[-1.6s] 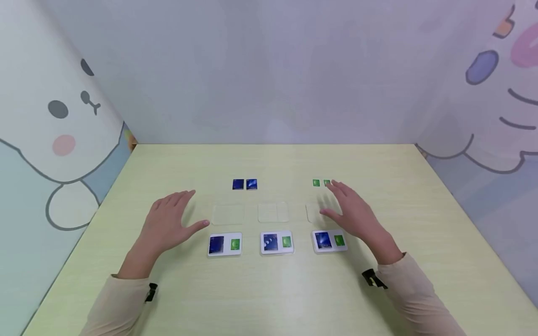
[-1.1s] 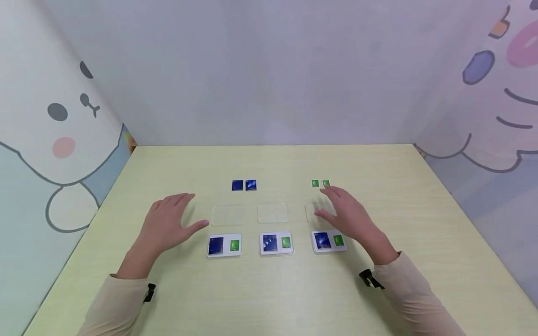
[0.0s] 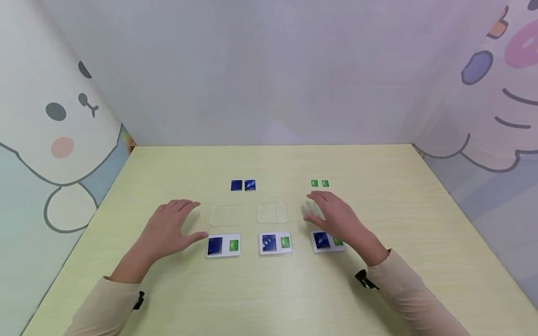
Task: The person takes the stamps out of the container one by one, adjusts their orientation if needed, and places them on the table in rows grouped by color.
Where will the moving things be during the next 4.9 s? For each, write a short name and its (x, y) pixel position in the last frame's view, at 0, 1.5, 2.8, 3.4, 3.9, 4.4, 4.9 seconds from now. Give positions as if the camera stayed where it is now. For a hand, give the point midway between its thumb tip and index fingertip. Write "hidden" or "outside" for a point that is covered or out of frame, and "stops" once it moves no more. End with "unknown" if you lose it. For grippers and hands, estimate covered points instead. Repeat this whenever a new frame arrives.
left hand: (199, 222) (206, 240) (209, 251) stops
right hand: (307, 210) (294, 216) (276, 219) (266, 222) (261, 224) (258, 226) (256, 227)

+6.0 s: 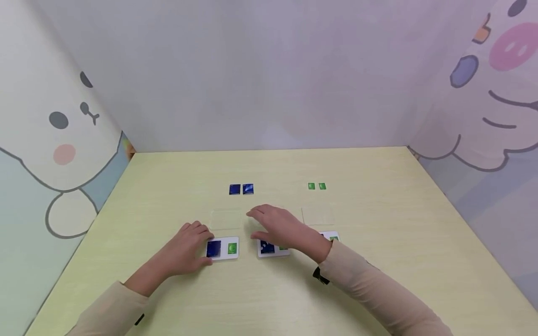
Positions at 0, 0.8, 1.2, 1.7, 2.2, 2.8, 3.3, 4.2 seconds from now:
right hand: (248, 228) (241, 229) (237, 230) (233, 233) (228, 238) (223, 241) (218, 246) (214, 252)

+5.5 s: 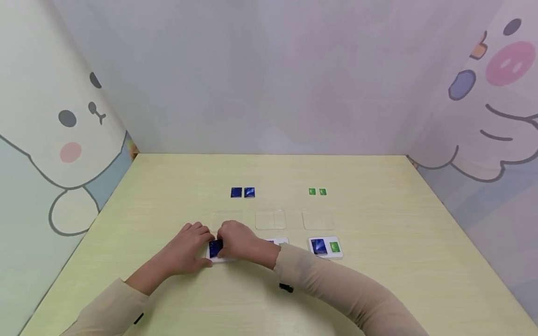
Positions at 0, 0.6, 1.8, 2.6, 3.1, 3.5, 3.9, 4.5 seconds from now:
dark blue square stamp: (216, 248) (218, 249) (220, 243) (224, 236) (226, 233) (226, 230) (227, 225) (227, 215)
right hand: (217, 253) (218, 248) (220, 242) (225, 233) (225, 228) (226, 225) (226, 221) (227, 212)

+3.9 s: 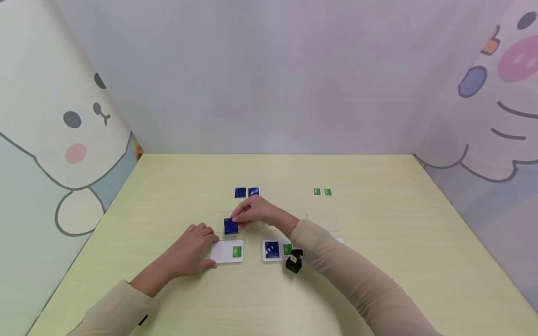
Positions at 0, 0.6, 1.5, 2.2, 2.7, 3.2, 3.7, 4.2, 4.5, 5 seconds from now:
dark blue square stamp: (231, 226) (231, 216) (232, 211) (232, 208) (232, 205) (231, 202) (232, 199) (231, 197) (228, 195) (226, 193)
right hand: (230, 221) (231, 212) (232, 208) (232, 204) (232, 202) (231, 198) (233, 195) (231, 192) (229, 191) (227, 188)

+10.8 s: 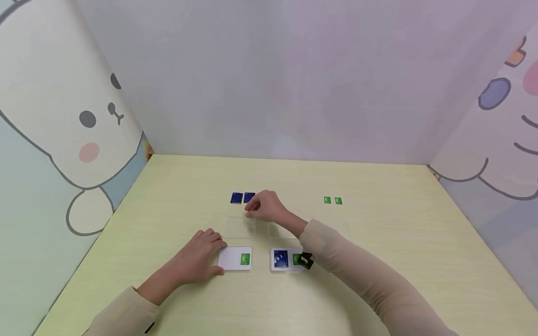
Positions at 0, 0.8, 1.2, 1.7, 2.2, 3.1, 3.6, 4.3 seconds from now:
right hand: (245, 216) (245, 222) (245, 225) (244, 231) (245, 236) (243, 248) (243, 250) (242, 253)

